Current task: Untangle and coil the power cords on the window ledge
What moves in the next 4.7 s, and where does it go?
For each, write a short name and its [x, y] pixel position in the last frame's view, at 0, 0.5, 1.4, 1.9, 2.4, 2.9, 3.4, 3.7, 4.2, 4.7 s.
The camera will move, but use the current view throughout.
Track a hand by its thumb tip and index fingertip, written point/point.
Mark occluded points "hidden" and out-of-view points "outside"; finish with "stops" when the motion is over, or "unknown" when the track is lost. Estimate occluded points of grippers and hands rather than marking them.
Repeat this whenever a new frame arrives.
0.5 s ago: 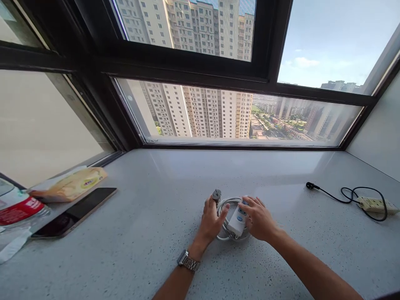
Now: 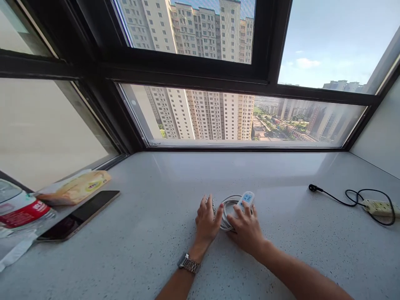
white power strip with grey cord: [244, 206] [285, 176] [312, 171] [312, 171] [312, 171] [313, 170] [312, 174] [306, 177] [294, 189] [283, 165]
yellowish power strip with black cord: [381, 208] [381, 208] [381, 208] [381, 208] [381, 208] [370, 208] [364, 208] [368, 212] [339, 213] [360, 212]
left hand: [221, 204]/[211, 195] [224, 208]/[218, 197] [243, 192]/[240, 202] [250, 203]/[245, 213] [248, 203]/[244, 211] [249, 203]/[243, 212] [255, 205]/[252, 209] [240, 193]/[247, 195] [145, 171]/[143, 190] [120, 191]/[117, 207]
right hand: [228, 230]/[226, 216] [281, 188]/[277, 184] [223, 250]/[222, 262] [228, 238]/[223, 250] [319, 192]/[322, 188] [301, 183]/[300, 180] [282, 174]/[282, 174] [240, 201]/[238, 199] [280, 200]/[278, 199] [314, 178]/[312, 178]

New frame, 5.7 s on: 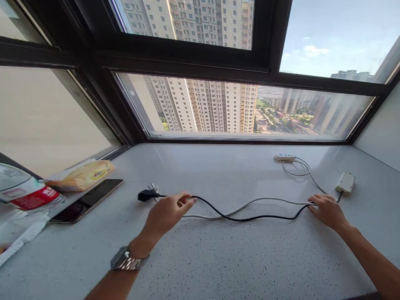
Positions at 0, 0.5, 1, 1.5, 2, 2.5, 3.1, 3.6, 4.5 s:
white power strip with grey cord: [285, 157] [286, 158] [287, 159] [288, 159] [290, 162] [313, 174] [302, 169] [285, 161] [281, 160]
yellowish power strip with black cord: [346, 183] [327, 199] [364, 196] [366, 196] [387, 227] hidden hidden [328, 225] [300, 205]
left hand: [198, 206]/[192, 202] [270, 214]/[262, 220] [245, 208]/[236, 209] [260, 205]/[253, 208] [264, 163]/[254, 173] [285, 127]/[278, 152] [202, 147]/[199, 160] [207, 175]/[205, 190] [226, 198]/[224, 183]
right hand: [310, 205]/[308, 201] [281, 215]/[284, 219] [322, 192]/[331, 200] [282, 205]/[272, 186] [287, 165]/[294, 173] [237, 209]/[233, 216] [277, 243]/[284, 243] [272, 172]/[273, 175] [262, 188]/[254, 196]

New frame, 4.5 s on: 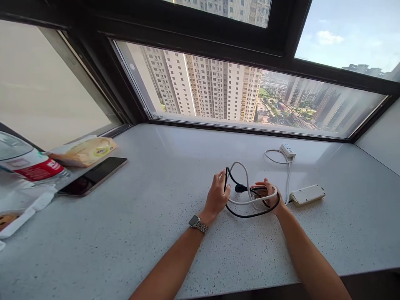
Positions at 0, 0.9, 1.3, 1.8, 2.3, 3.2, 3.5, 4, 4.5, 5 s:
white power strip with grey cord: [288, 152] [288, 152] [288, 151] [289, 151] [289, 152] [289, 151] [289, 151] [288, 153] [285, 174] [276, 176]
yellowish power strip with black cord: [308, 195] [307, 195] [306, 195] [305, 195] [306, 196] [285, 205] [274, 212] [272, 212] stops
left hand: [229, 183]/[227, 169] [240, 198]/[244, 191] [237, 198]/[238, 194] [244, 209]/[243, 192] [237, 202]/[242, 199] [208, 176]/[210, 172] [207, 179]/[207, 171] [250, 210]/[256, 191] [250, 213]/[251, 187] [266, 230]/[277, 202]
right hand: [264, 177]/[256, 184] [263, 179]/[258, 185] [258, 187]/[251, 183] [252, 197]/[240, 192] [264, 185]/[257, 168] [270, 170]/[268, 182] [269, 171]/[268, 171] [279, 167]/[276, 161] [268, 180]/[264, 174] [288, 170]/[282, 168]

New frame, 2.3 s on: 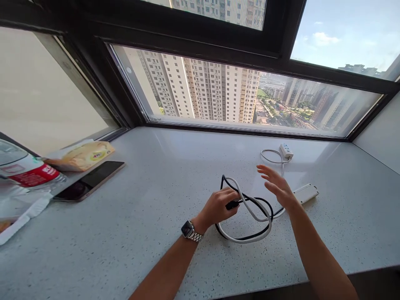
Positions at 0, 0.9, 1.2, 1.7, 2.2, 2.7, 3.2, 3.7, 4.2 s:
white power strip with grey cord: [286, 152] [286, 151] [287, 151] [286, 152] [282, 174] [274, 176] [270, 166] [207, 139] [187, 134]
yellowish power strip with black cord: [304, 195] [284, 205] [273, 213] [271, 213] [271, 213] [269, 215] [265, 192] [208, 154] [198, 149]
left hand: [236, 203]/[241, 201] [206, 179]/[208, 174] [205, 182]/[205, 173] [250, 211]/[255, 192] [249, 214]/[250, 188] [266, 231]/[276, 202] [270, 197]/[277, 180] [229, 151]/[229, 143] [239, 190]/[230, 203]
right hand: [263, 186]/[255, 168] [269, 170]/[267, 182] [268, 171]/[266, 172] [278, 167]/[275, 161] [267, 180]/[263, 175] [286, 170]/[281, 168] [286, 176]/[281, 176] [280, 178]/[277, 183] [278, 173]/[282, 185]

